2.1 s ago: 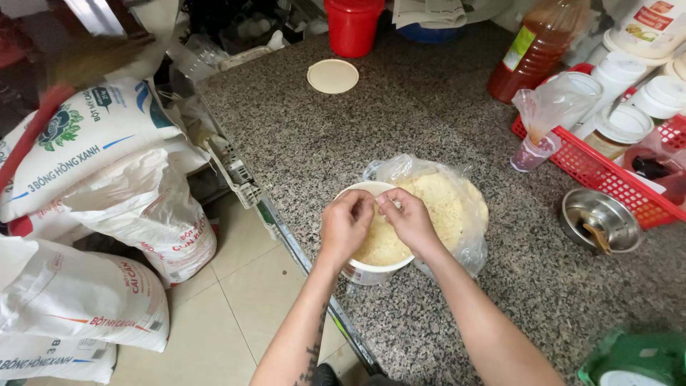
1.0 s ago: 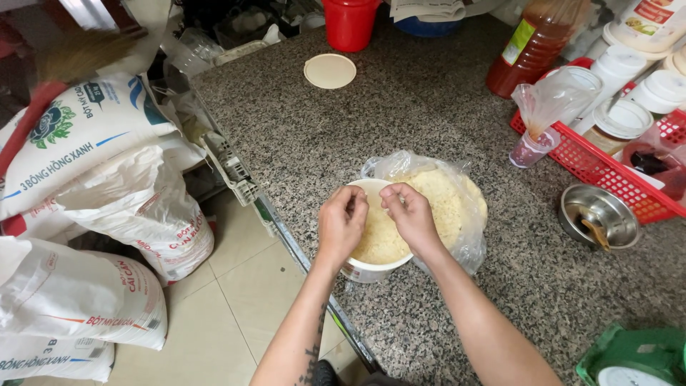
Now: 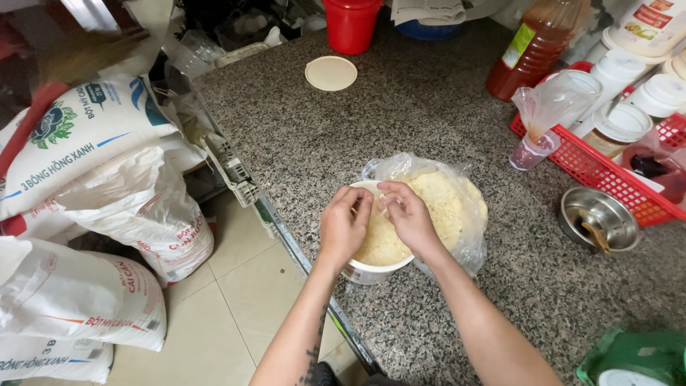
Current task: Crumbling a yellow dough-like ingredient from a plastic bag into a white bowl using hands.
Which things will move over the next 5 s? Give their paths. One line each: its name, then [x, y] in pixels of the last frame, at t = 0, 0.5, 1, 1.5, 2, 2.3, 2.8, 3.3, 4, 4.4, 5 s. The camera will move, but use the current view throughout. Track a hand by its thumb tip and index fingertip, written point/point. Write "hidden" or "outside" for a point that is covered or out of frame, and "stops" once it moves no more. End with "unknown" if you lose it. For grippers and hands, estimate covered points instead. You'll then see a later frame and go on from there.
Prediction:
small lump of pale yellow dough: [379, 197] [394, 204] [394, 205] [401, 202] [398, 204] [398, 203] [397, 203] [395, 203] [397, 203] [400, 202] [400, 198]
right hand: [389, 203]/[379, 183] [386, 200]/[382, 178] [379, 204]/[376, 202] [385, 200]/[383, 199] [385, 199]/[382, 199] [393, 195]/[391, 192] [381, 200]/[378, 197] [382, 197]/[379, 195] [382, 198]/[380, 197] [384, 195]/[379, 194] [394, 204]/[395, 183]

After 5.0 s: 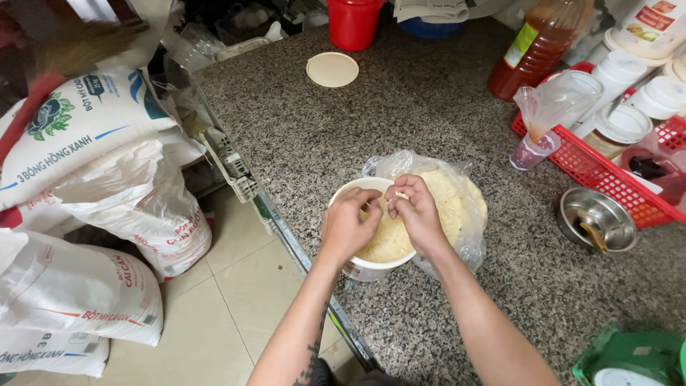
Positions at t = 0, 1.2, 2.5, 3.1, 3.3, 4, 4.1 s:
small lump of pale yellow dough: [402, 196] [404, 200] [393, 210] [396, 213] hidden hidden hidden
left hand: [372, 205]/[376, 197] [367, 193]/[371, 197] [384, 209]/[387, 199] [386, 211]/[387, 205] [379, 207]/[378, 208] [373, 196]/[376, 198] [372, 196]/[377, 197]
right hand: [397, 202]/[397, 182] [390, 191]/[384, 192] [396, 194]/[390, 175] [398, 193]/[401, 166] [390, 200]/[389, 172] [392, 203]/[384, 193] [391, 204]/[382, 196]

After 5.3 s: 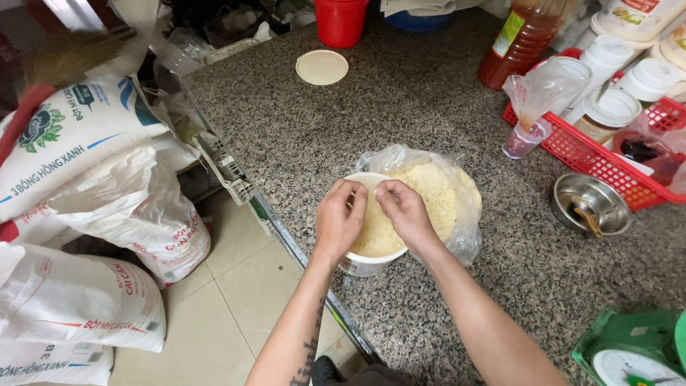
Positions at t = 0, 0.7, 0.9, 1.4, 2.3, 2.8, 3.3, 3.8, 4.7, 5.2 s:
left hand: [360, 192]/[362, 199] [365, 194]/[365, 199] [365, 196]/[365, 200] [368, 197]/[367, 201] [370, 197]/[366, 201] [371, 198]/[367, 202] [371, 198]/[368, 204] [367, 200]/[366, 204] [359, 213]/[356, 208] [356, 219]/[371, 209]
right hand: [382, 193]/[377, 192] [374, 195]/[372, 192] [374, 195]/[373, 194] [374, 197]/[373, 194] [377, 193]/[374, 192] [377, 191]/[373, 190] [376, 193]/[373, 193] [379, 192]/[374, 192] [369, 210]/[376, 200] [388, 184]/[369, 188]

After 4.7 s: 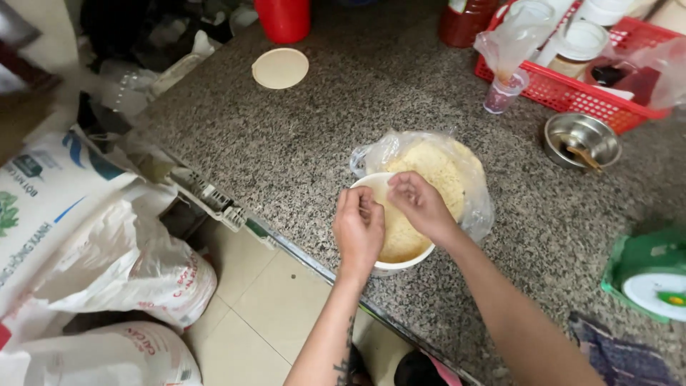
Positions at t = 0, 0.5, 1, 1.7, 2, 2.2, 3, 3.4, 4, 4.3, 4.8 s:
small lump of pale yellow dough: hidden [399, 214] [405, 204] [384, 192] [382, 189] [383, 187] [395, 191] [401, 193] [406, 190] [406, 187] [399, 193]
left hand: [379, 205]/[375, 200] [380, 212]/[392, 199] [388, 207]/[393, 202] [376, 195]/[378, 191] [382, 196]/[382, 192] [375, 194]/[378, 192] [365, 191]/[370, 190] [377, 197]/[381, 195] [368, 190]/[371, 192] [364, 190]/[366, 191] [410, 211]/[406, 192]
right hand: [387, 199]/[391, 187] [402, 169]/[381, 177] [412, 164]/[383, 171] [393, 188]/[385, 188] [389, 191]/[385, 192] [392, 191]/[386, 189] [393, 189]/[387, 187] [385, 196]/[381, 193] [390, 188]/[386, 191] [393, 184]/[389, 184] [409, 158]/[389, 168]

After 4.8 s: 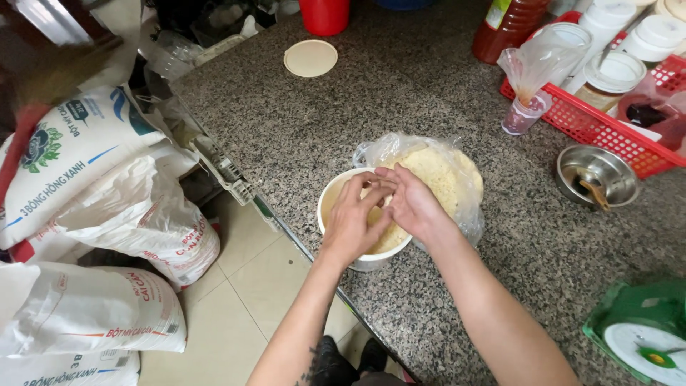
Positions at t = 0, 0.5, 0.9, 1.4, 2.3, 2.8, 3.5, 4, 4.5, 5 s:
left hand: [389, 213]/[389, 194] [372, 199]/[374, 191] [372, 201]/[372, 193] [363, 193]/[365, 194] [359, 189]/[364, 187] [364, 194]/[365, 194] [366, 192]/[366, 194] [349, 185]/[356, 192] [354, 187]/[358, 189] [361, 190]/[364, 193]
right hand: [401, 162]/[381, 169] [377, 192]/[369, 178] [382, 189]/[372, 177] [372, 192]/[365, 186] [370, 192]/[365, 191] [371, 191]/[368, 192] [374, 189]/[369, 188] [385, 182]/[378, 182] [383, 183]/[378, 183] [375, 188]/[371, 185]

